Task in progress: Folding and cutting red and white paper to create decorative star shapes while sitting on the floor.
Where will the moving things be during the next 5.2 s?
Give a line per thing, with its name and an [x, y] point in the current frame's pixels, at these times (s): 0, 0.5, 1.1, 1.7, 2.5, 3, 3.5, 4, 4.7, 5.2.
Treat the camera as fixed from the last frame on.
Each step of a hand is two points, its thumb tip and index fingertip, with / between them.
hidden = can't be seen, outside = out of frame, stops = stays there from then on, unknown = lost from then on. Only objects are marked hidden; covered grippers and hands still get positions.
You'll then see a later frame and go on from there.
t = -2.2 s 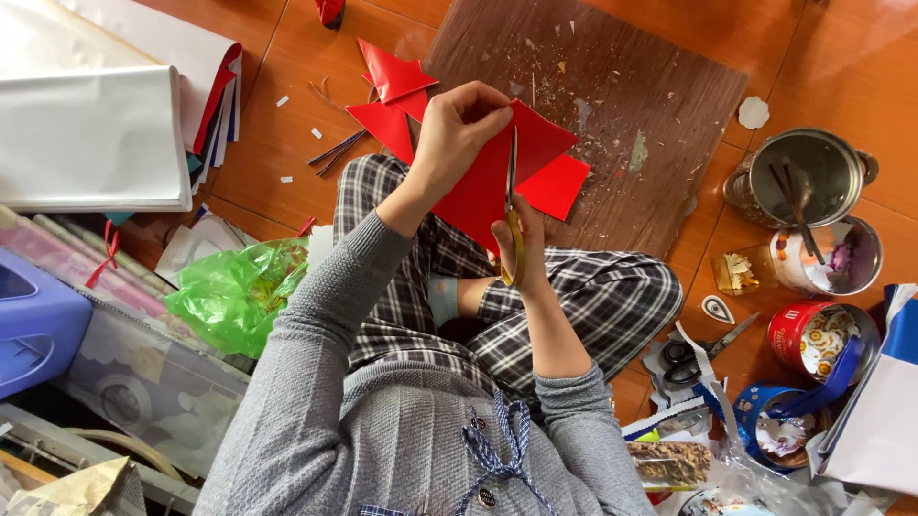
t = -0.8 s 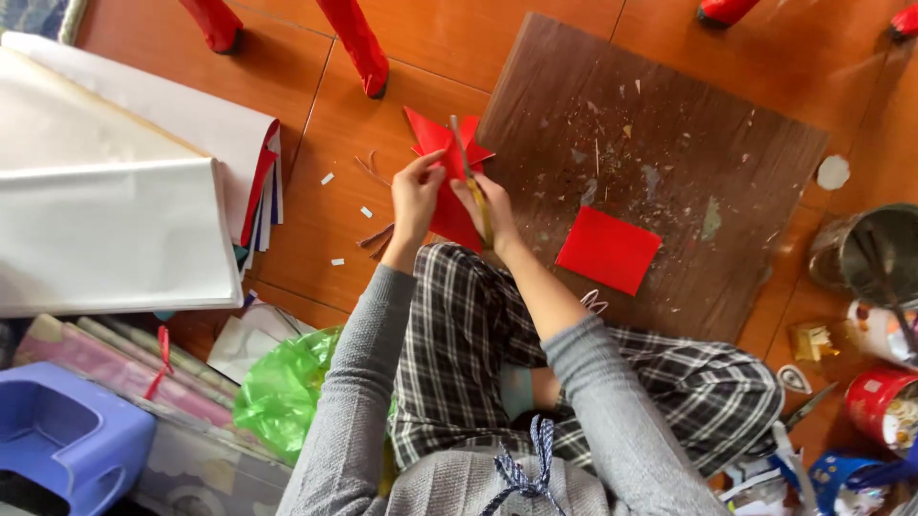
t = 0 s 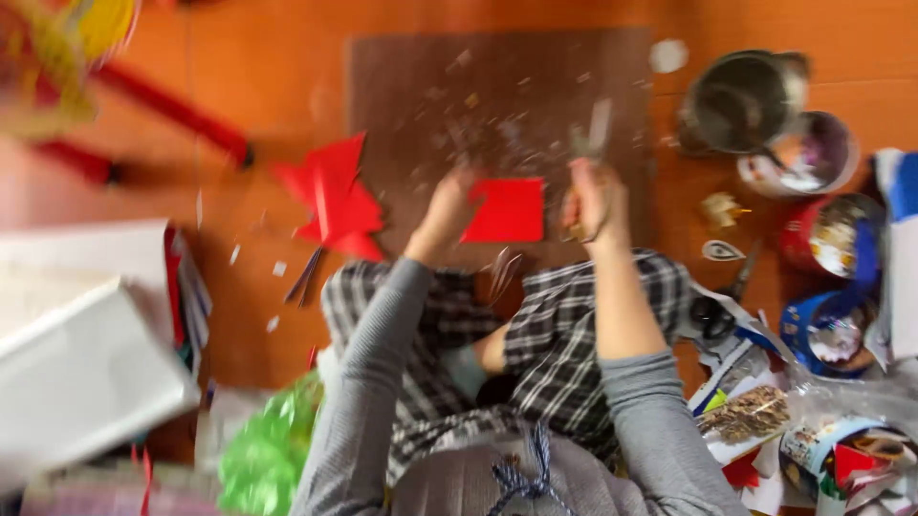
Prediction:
gold-handled scissors: [588, 165] [557, 159] [535, 179] [547, 188] [555, 197] [563, 203] [554, 205] [549, 206] [542, 202] [529, 229]
red paper sheet with white backing: [505, 209] [489, 210] [513, 165] [491, 199] [495, 193] [496, 198] [489, 206] [485, 207] [479, 201] [401, 142]
left hand: [485, 196]/[483, 174] [474, 211]/[469, 175] [490, 192]/[491, 184] [466, 217]/[453, 201] [501, 234]/[485, 222] [497, 234]/[481, 224] [500, 242]/[489, 234] [502, 245]/[490, 234] [492, 237]/[480, 228] [427, 203]/[405, 189]
right hand: [575, 165]/[569, 171] [545, 150]/[541, 157] [499, 190]/[512, 166] [510, 214]/[514, 164] [513, 235]/[523, 178] [519, 240]/[532, 183] [519, 243]/[526, 187] [515, 242]/[522, 189] [509, 235]/[518, 191] [529, 252]/[498, 222]

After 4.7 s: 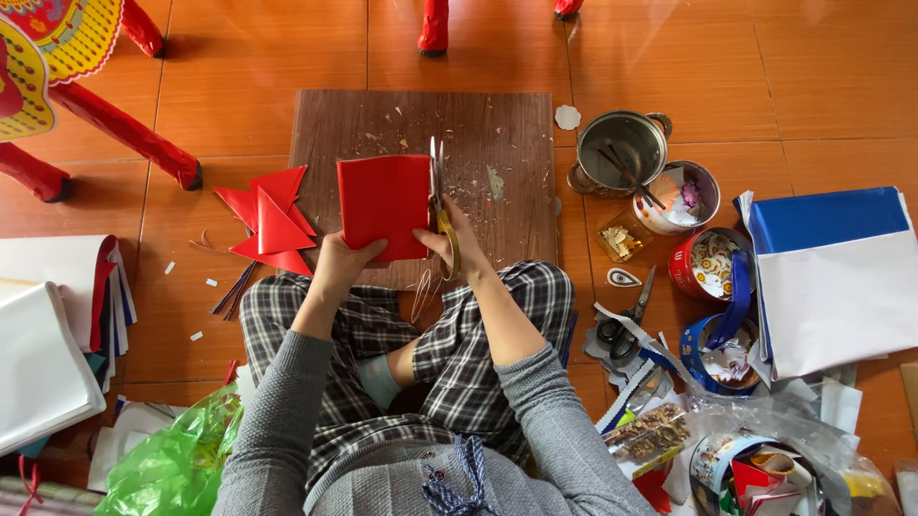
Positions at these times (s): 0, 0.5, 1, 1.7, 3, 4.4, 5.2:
gold-handled scissors: [438, 208] [418, 225] [386, 260] [387, 264] [389, 258] [386, 255] [395, 250]
red paper sheet with white backing: [384, 206] [308, 145] [310, 159] [328, 164] [335, 161] [351, 165] [356, 179]
left hand: [396, 238]/[387, 233] [330, 198]/[312, 186] [314, 206]/[311, 192] [323, 212]/[322, 202] [328, 205]/[328, 198] [341, 215]/[344, 199] [351, 215]/[333, 207]
right hand: [407, 234]/[418, 199] [411, 238]/[398, 223] [381, 275]/[367, 261] [378, 276]/[368, 265] [380, 273]/[371, 260] [379, 271]/[373, 263] [380, 265]/[394, 221]

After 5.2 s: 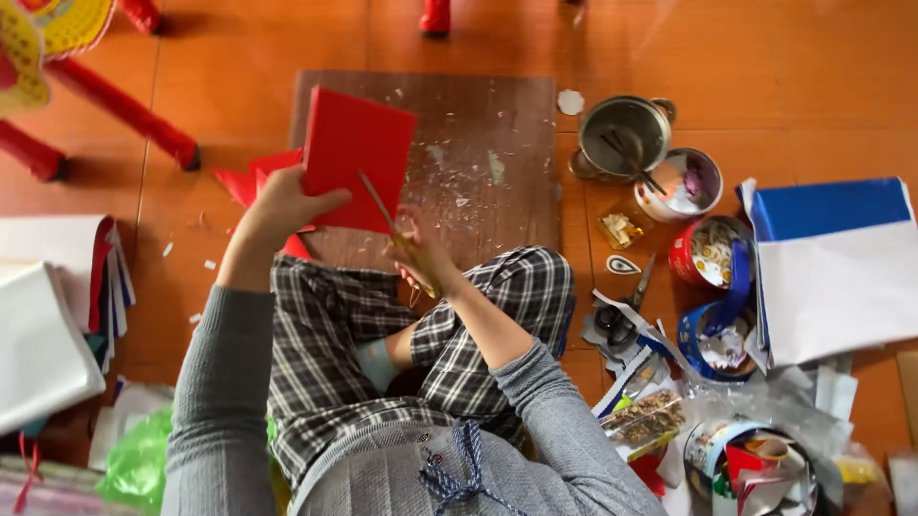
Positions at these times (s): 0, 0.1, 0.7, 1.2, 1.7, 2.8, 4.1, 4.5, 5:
gold-handled scissors: [396, 234] [392, 237] [390, 233] [399, 235] [390, 240] [409, 237] [405, 229] [334, 216] [320, 242]
red paper sheet with white backing: [357, 161] [348, 164] [346, 167] [373, 182] [361, 191] [378, 209] [383, 250] [327, 235] [304, 226]
folded red paper triangle: hidden hidden hidden hidden hidden hidden [394, 181] [330, 182] [313, 201]
left hand: [352, 197]/[334, 189] [345, 168]/[329, 167] [350, 166]/[333, 168] [367, 191]/[353, 194] [340, 154]/[343, 164] [368, 175]/[367, 177] [373, 181]/[370, 180] [306, 183]/[308, 181] [280, 216]/[286, 218]
right hand: [381, 249]/[396, 205] [377, 260]/[399, 195] [383, 255]/[379, 209] [384, 246]/[384, 225] [380, 254]/[380, 252] [394, 244]/[384, 233] [400, 225]/[388, 220] [321, 223]/[315, 217] [293, 214]/[297, 220]

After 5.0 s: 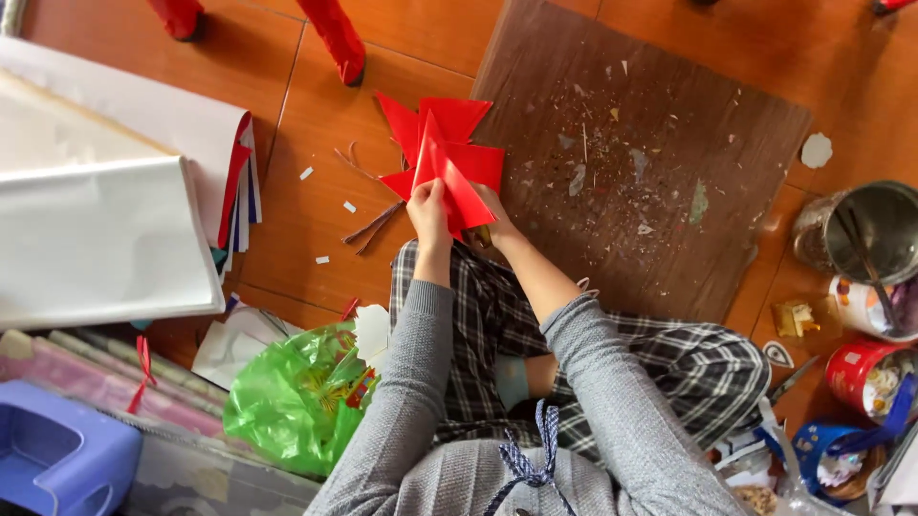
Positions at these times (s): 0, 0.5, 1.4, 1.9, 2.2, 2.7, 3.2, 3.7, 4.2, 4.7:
gold-handled scissors: [478, 229] [718, 229] [731, 251] stops
red paper sheet with white backing: [459, 198] [440, 179] [488, 302] [490, 304] [498, 304] [514, 301] [519, 303] [510, 306] [525, 299] [527, 291]
white paper triangle with red edge: hidden hidden hidden hidden hidden hidden [529, 282] [547, 270] [596, 247] [561, 213]
left hand: [438, 178]/[440, 180] [444, 171]/[451, 188] [498, 250]/[511, 246] [506, 257]/[505, 248] [521, 275]/[515, 265] [537, 273]/[533, 268] [528, 259]/[527, 273] [526, 261]/[527, 267] stops
right hand: [458, 187]/[455, 191] [705, 233]/[724, 230] [689, 471]/[678, 429] outside [542, 362]/[537, 365] [529, 303]/[528, 296] [541, 295]/[560, 276] [556, 283]/[562, 284] [613, 263]/[617, 260] [523, 299]/[530, 286]

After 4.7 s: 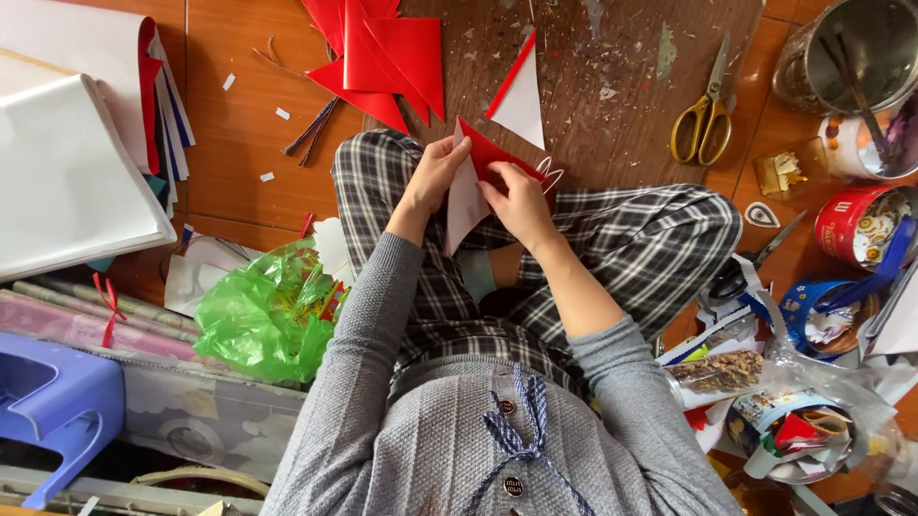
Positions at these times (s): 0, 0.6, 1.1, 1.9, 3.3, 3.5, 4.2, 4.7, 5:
red paper sheet with white backing: [483, 175] [475, 180] [489, 189] [487, 179] [447, 194] [481, 216] [507, 260] [541, 245] [543, 208]
plain white paper triangle: hidden [529, 156] [592, 95] [583, 89] stops
left hand: [472, 139]/[480, 146] [467, 125]/[477, 135] [481, 137]/[482, 143] [478, 132]/[478, 143] [428, 142]/[430, 143] [474, 181]/[480, 174] [519, 236]/[513, 222] [456, 275]/[475, 230] [505, 234]/[508, 216]
right hand: [478, 182]/[484, 167] [542, 141]/[541, 145] [609, 106]/[663, 71] [495, 155]/[497, 149] [633, 477]/[634, 483] [592, 399]/[577, 395] [535, 243]/[538, 230] [623, 225]/[630, 226] [631, 215]/[631, 213]

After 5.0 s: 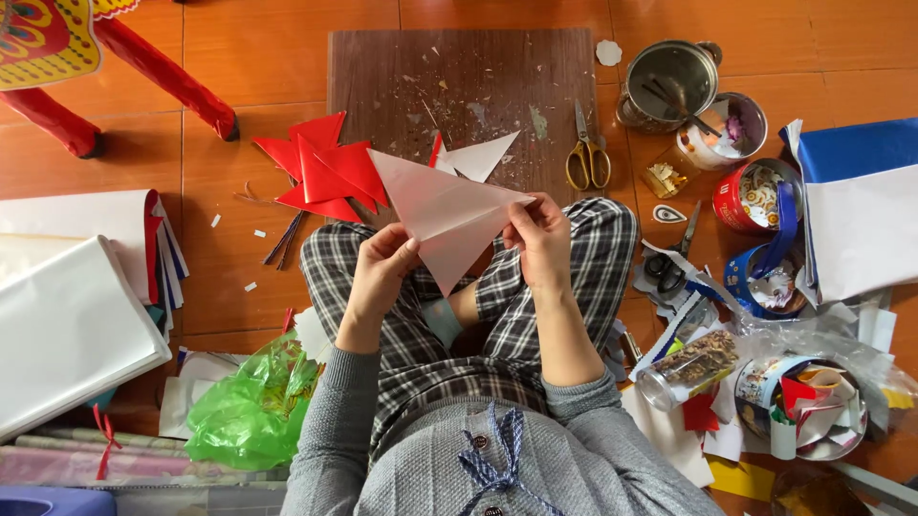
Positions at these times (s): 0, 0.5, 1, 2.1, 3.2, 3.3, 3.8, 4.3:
red paper sheet with white backing: [446, 215] [446, 214] [446, 219] [444, 224] [429, 294] [433, 294] [423, 314] [423, 306]
left hand: [422, 239]/[423, 228] [438, 227]/[438, 229] [440, 229]/[439, 232] [445, 230]/[442, 240] [402, 272]/[413, 268] [402, 275]/[415, 273] [443, 282]/[450, 281] [442, 265]/[447, 267]
right hand: [511, 204]/[514, 205] [506, 205]/[511, 206] [510, 206]/[513, 209] [508, 203]/[511, 207] [501, 252]/[500, 256] [503, 252]/[502, 257] [481, 276]/[464, 283] [473, 252]/[454, 216]

